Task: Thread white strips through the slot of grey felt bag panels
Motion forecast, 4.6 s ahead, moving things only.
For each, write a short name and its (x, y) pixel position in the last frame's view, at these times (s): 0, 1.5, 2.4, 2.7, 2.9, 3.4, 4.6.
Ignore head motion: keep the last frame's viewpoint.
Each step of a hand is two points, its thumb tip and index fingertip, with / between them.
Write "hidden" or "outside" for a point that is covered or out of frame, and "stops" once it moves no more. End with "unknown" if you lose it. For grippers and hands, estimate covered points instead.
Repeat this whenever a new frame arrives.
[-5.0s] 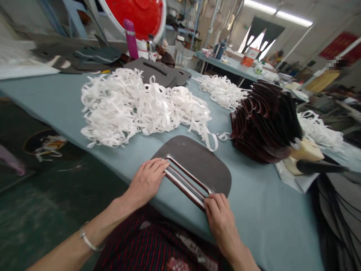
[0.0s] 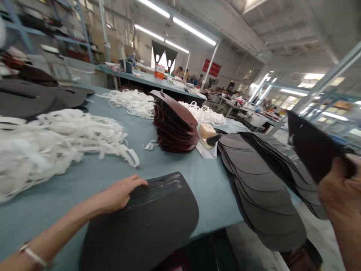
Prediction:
grey felt bag panel with slot: (144, 222) (126, 241) (122, 249) (111, 259) (113, 255) (121, 249) (125, 244)
left hand: (127, 196)/(149, 185) (97, 204)/(87, 194) (48, 260)/(69, 244) unknown

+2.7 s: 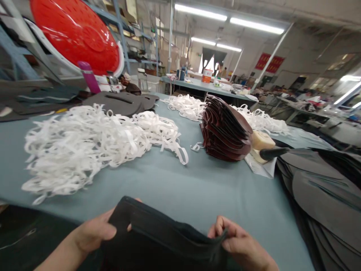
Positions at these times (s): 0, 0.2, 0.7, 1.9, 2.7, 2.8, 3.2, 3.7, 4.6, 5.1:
grey felt bag panel with slot: (164, 241) (166, 239) (171, 237) (174, 234) (174, 234) (174, 234) (174, 234) (174, 234) (179, 231) (177, 232)
white strip: hidden hidden hidden (208, 175) (179, 211) (181, 203) (183, 194) (185, 194) (183, 192) (181, 193)
right hand: (228, 255)/(222, 239) (220, 241)/(217, 236) (215, 234)/(209, 212) (213, 182)/(213, 190) (206, 219)/(210, 230) (209, 210)/(211, 218) (211, 201)/(213, 210) (212, 199)/(215, 209) (217, 202)/(217, 207) (217, 204)/(216, 207)

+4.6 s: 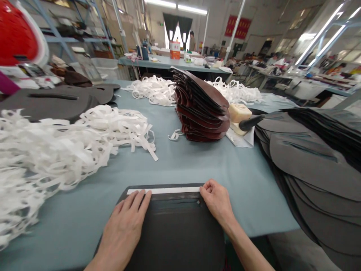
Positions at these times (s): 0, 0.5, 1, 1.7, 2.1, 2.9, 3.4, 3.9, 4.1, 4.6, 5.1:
grey felt bag panel with slot: (168, 232) (166, 234) (163, 235) (164, 233) (148, 234) (154, 248) (152, 245) (151, 248) (152, 246) (152, 245) (151, 251)
white strip: (165, 190) (163, 193) (162, 192) (158, 195) (146, 196) (154, 200) (150, 200) (146, 199) (155, 200) (155, 200) (152, 203)
left hand: (130, 210)/(149, 193) (139, 211)/(165, 191) (164, 208)/(180, 189) (137, 212)/(135, 196) (129, 211)/(126, 195) (128, 210)/(132, 190) (129, 212)/(141, 193) (130, 212)/(140, 193) (128, 213)/(139, 194) (128, 213)/(139, 194) (131, 212)/(140, 192)
right hand: (204, 188)/(204, 193) (204, 190)/(203, 193) (204, 189)/(203, 190) (189, 193)/(191, 194) (159, 189)/(163, 192) (198, 202)/(190, 200) (161, 191)/(161, 195) (164, 191)/(160, 196) (173, 181)/(173, 184) (174, 186)/(172, 184) (172, 203)/(163, 200)

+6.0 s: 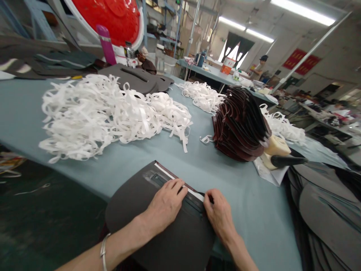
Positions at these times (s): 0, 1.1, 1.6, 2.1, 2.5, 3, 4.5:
grey felt bag panel with slot: (164, 218) (162, 216) (161, 214) (159, 209) (159, 209) (168, 217) (168, 217)
white strip: (185, 187) (182, 185) (186, 188) (181, 177) stops
left hand: (180, 197)/(189, 191) (187, 202)/(194, 194) (185, 200)/(189, 190) (150, 177)/(151, 172) (153, 174)/(150, 168) (128, 174)/(137, 170) (187, 210)/(185, 214)
right hand: (207, 196)/(205, 199) (205, 205)/(198, 200) (211, 214)/(204, 207) (202, 188)/(196, 185) (165, 189)/(162, 186) (114, 151)/(110, 154) (184, 214)/(180, 224)

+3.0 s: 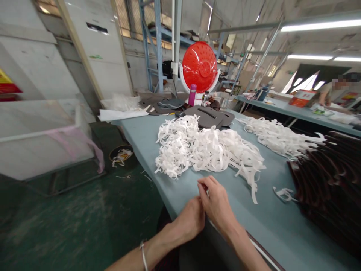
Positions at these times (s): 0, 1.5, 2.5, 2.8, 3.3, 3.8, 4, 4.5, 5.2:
grey felt bag panel with slot: (217, 248) (217, 248) (217, 248) (217, 248) (217, 248) (217, 248) (217, 248) outside outside
white strip: hidden outside outside outside (255, 268) (254, 266) (254, 267) (256, 268) (250, 263)
left hand: (203, 208)/(211, 208) outside outside outside (218, 224)/(218, 229) (216, 222)/(216, 226) (217, 223)/(216, 227) (224, 246)/(228, 233) outside/(248, 258)
right hand: (202, 184)/(197, 185) outside outside outside outside outside outside outside outside

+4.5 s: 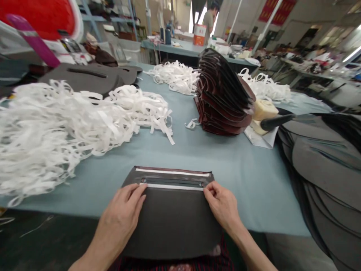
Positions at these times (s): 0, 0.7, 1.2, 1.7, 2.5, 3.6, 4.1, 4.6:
grey felt bag panel with slot: (172, 212) (169, 213) (158, 214) (150, 207) (148, 215) (152, 211) (172, 174) (147, 177)
white strip: (174, 187) (172, 187) (164, 186) (166, 181) (153, 181) (169, 187) (174, 182) (174, 182)
left hand: (143, 198)/(147, 185) (162, 205)/(167, 187) (135, 184)/(129, 169) (128, 173)/(123, 161) (135, 182)/(144, 174) (177, 219)/(176, 192) (155, 174)/(162, 168) (71, 179)/(83, 167)
right hand: (208, 189)/(207, 196) (204, 191)/(199, 187) (177, 190)/(172, 192) (176, 186)/(178, 188) (160, 186)/(154, 182) (193, 205)/(185, 199) unknown

